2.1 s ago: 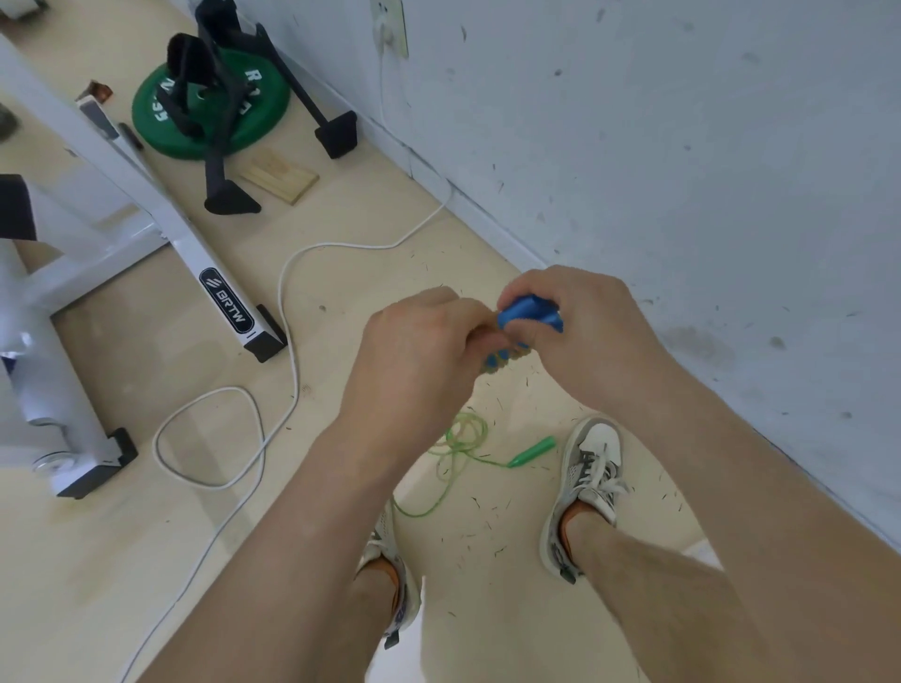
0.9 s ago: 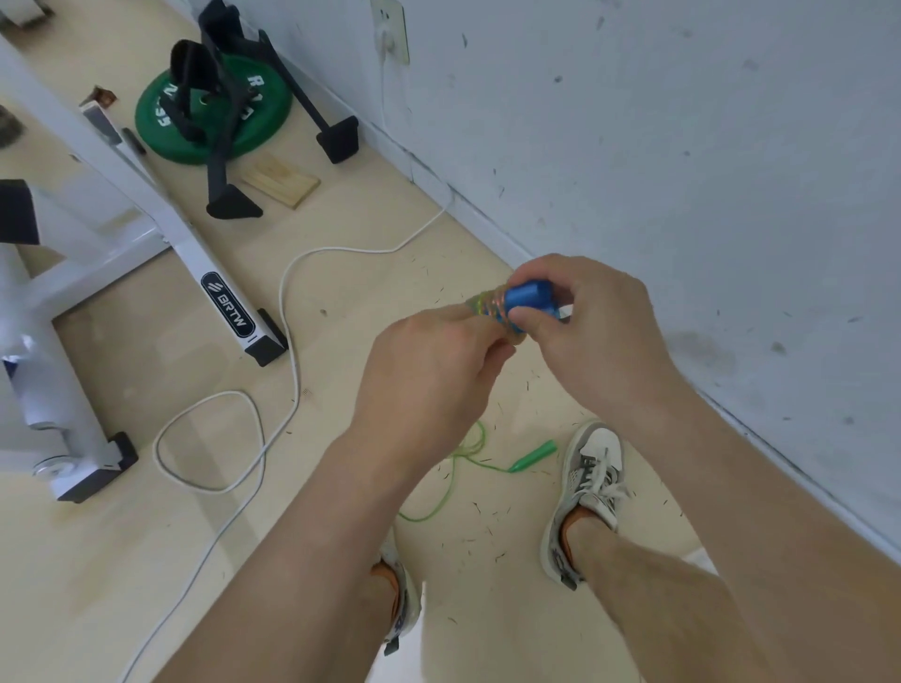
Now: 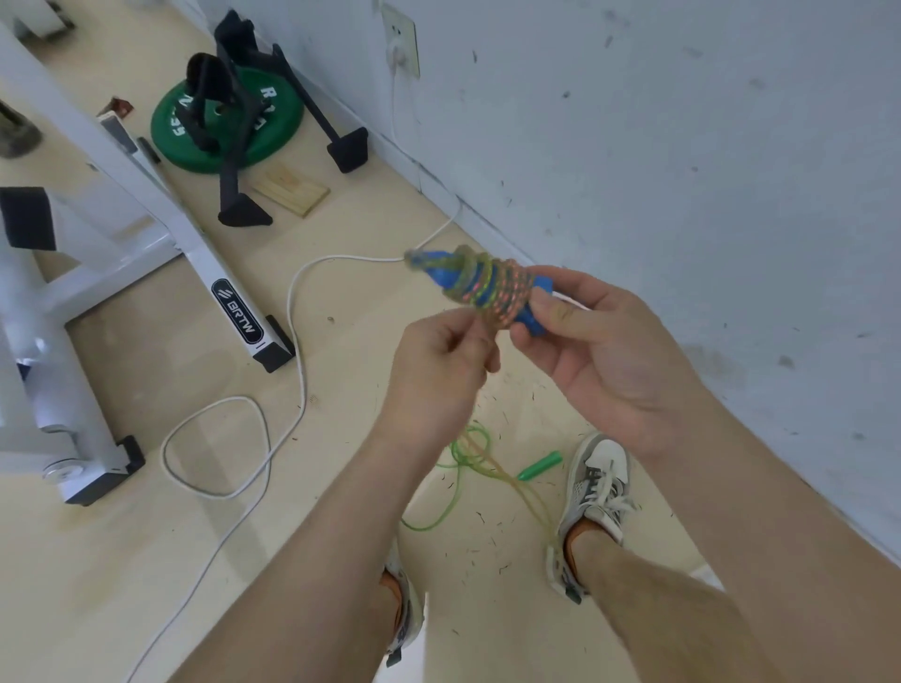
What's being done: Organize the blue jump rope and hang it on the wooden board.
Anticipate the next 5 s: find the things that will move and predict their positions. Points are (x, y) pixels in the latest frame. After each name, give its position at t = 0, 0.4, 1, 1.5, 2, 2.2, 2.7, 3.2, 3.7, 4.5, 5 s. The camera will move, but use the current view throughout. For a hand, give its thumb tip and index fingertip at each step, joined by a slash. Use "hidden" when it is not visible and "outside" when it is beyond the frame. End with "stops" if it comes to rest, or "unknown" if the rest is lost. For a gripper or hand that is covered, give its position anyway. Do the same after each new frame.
blue-handled jump rope: (486, 284) (509, 317) (482, 397) (499, 294) (528, 340) (499, 384) (515, 323) (537, 299) (531, 361) (537, 394) (525, 389)
left hand: (489, 319)/(497, 356) (524, 347)/(494, 374) (481, 346)/(482, 345) (510, 342)/(501, 376) (519, 362)/(507, 370) (493, 355)/(488, 360) (483, 344)/(506, 342) (507, 339)/(496, 367) (503, 350)/(507, 352) (495, 357)/(514, 356) (478, 342)/(479, 342)
right hand: (529, 302)/(517, 282) (536, 317)/(539, 289) (514, 374)/(498, 353) (539, 299)/(535, 282) (556, 330)/(543, 309) (526, 359)/(509, 346) (561, 310)/(549, 285) (582, 295)/(582, 272) (546, 355)/(539, 331) (520, 385)/(512, 384) (511, 384)/(500, 368)

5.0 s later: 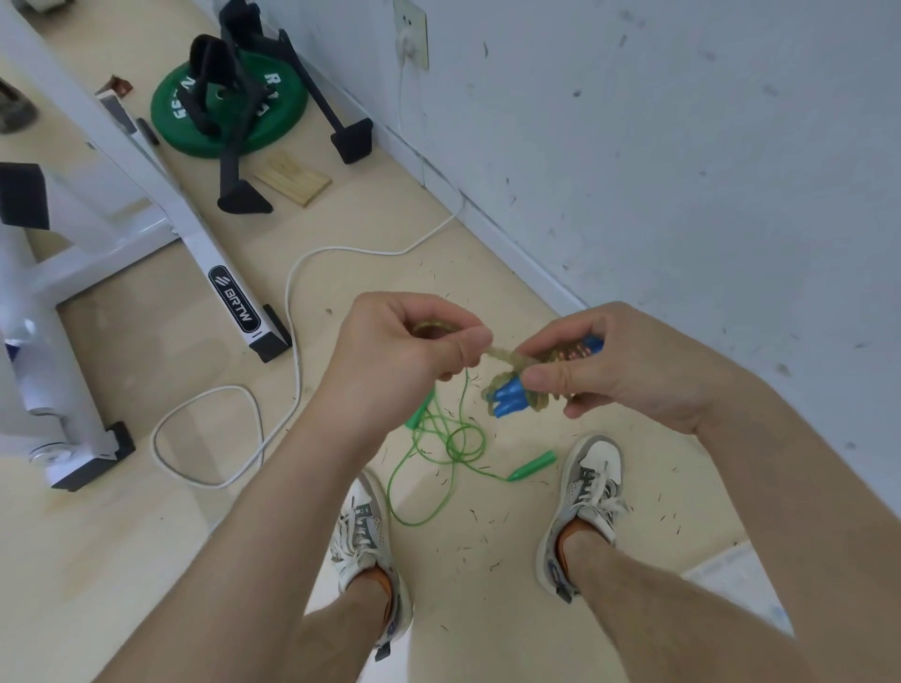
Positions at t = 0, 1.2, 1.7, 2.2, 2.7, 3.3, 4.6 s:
blue-handled jump rope: (532, 386) (554, 300) (549, 319) (551, 319) (532, 312) (547, 303) (567, 298)
left hand: (486, 337)/(487, 337) (513, 336)/(502, 360) (497, 386)/(493, 394) (489, 350)/(477, 371) (481, 282)/(454, 271) (527, 311)/(537, 341) (477, 302)/(465, 346)
right hand: (519, 380)/(507, 364) (522, 286)/(531, 279) (529, 300)/(544, 293) (533, 290)/(547, 292) (536, 283)/(542, 293) (558, 273)/(552, 282) (546, 277)/(558, 275)

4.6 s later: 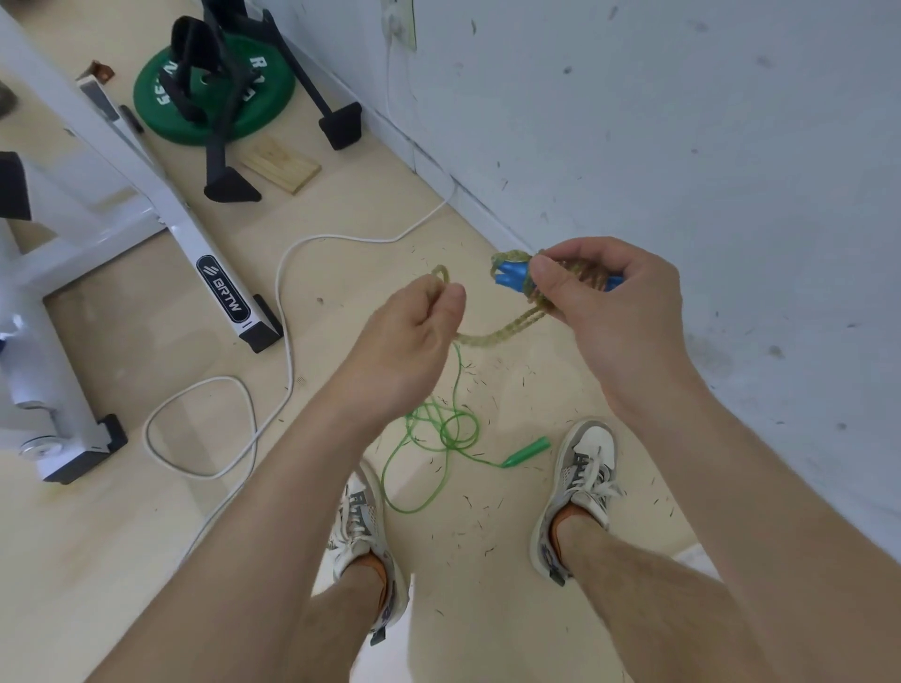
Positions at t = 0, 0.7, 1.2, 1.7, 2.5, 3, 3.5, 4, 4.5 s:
blue-handled jump rope: (552, 277) (536, 317) (523, 309) (526, 382) (535, 389) (529, 323) (527, 301) (508, 304) (538, 322)
left hand: (461, 284)/(449, 329) (525, 289)/(519, 301) (418, 258)/(423, 242) (470, 333)/(479, 327) (479, 398)/(473, 395) (454, 296)/(463, 286) (458, 306)/(477, 271) (467, 281)/(463, 270) (498, 325)/(470, 300)
right hand: (531, 257)/(543, 254) (488, 314)/(492, 331) (488, 311)/(485, 292) (496, 362)/(502, 371) (509, 368)/(513, 381) (519, 294)/(503, 298) (534, 265)/(515, 272) (502, 275)/(497, 276) (524, 286)/(490, 303)

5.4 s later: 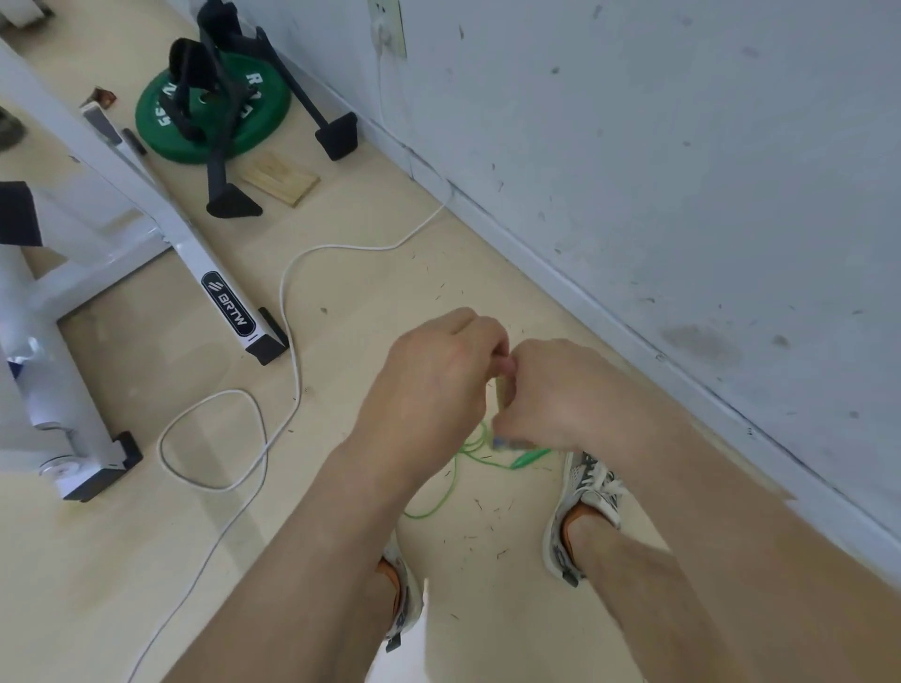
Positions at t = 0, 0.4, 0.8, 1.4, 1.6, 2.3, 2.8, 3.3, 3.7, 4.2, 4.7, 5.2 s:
blue-handled jump rope: (500, 434) (521, 356) (504, 378) (700, 356) hidden hidden hidden hidden hidden hidden hidden hidden
left hand: (501, 353)/(492, 357) (528, 309)/(496, 370) (529, 277)/(506, 326) unknown
right hand: (498, 426)/(509, 408) (509, 344)/(512, 368) (480, 356)/(469, 335) unknown

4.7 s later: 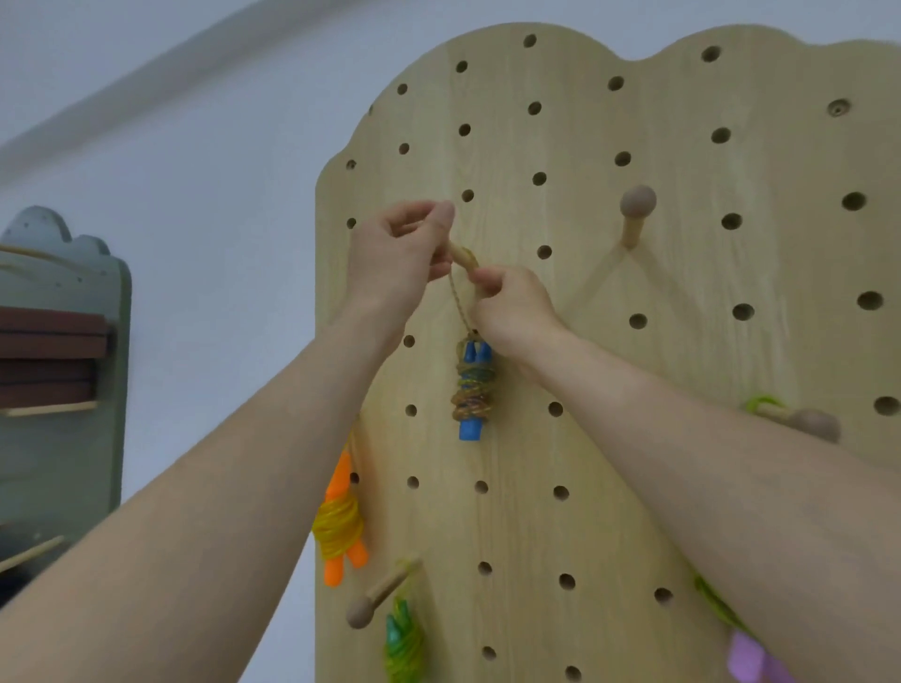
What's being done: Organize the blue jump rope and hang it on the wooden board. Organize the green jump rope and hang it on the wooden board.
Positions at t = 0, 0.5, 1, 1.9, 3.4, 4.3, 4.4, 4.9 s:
left hand: (447, 218)/(452, 215) (436, 277)/(423, 278) outside unknown
right hand: (481, 306)/(473, 267) (474, 352)/(464, 310) outside unknown

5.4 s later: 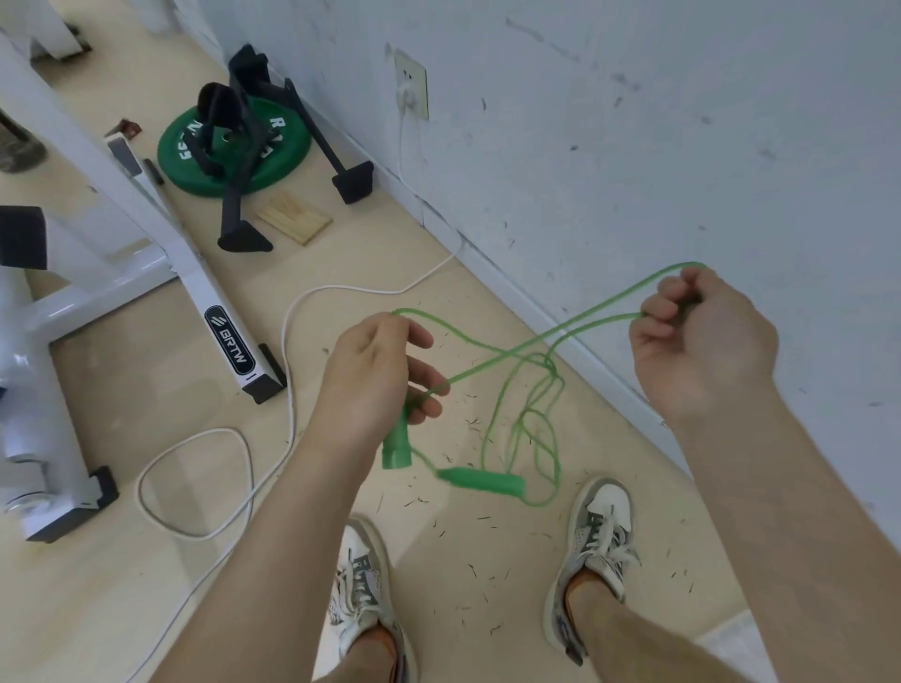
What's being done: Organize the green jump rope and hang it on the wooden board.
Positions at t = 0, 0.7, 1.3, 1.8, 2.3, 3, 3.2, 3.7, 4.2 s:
green jump rope: (493, 401) (458, 401) (473, 412) (480, 414) (462, 398) (475, 343) (509, 331) (527, 414) (498, 450)
left hand: (399, 336)/(429, 348) (408, 306)/(434, 295) (435, 334)/(469, 338) (469, 307)/(489, 340) (422, 296)/(446, 307) (419, 257)/(462, 331) (472, 350)/(495, 361) (507, 417)/(519, 413) (537, 424)/(514, 422)
right hand: (675, 289)/(682, 277) (555, 301)/(556, 294) (506, 304)/(499, 339) (457, 343)/(453, 351) (447, 393)/(433, 414) (480, 350)/(461, 376) (482, 348)/(488, 359) (483, 451)/(535, 439) (502, 476)/(530, 500)

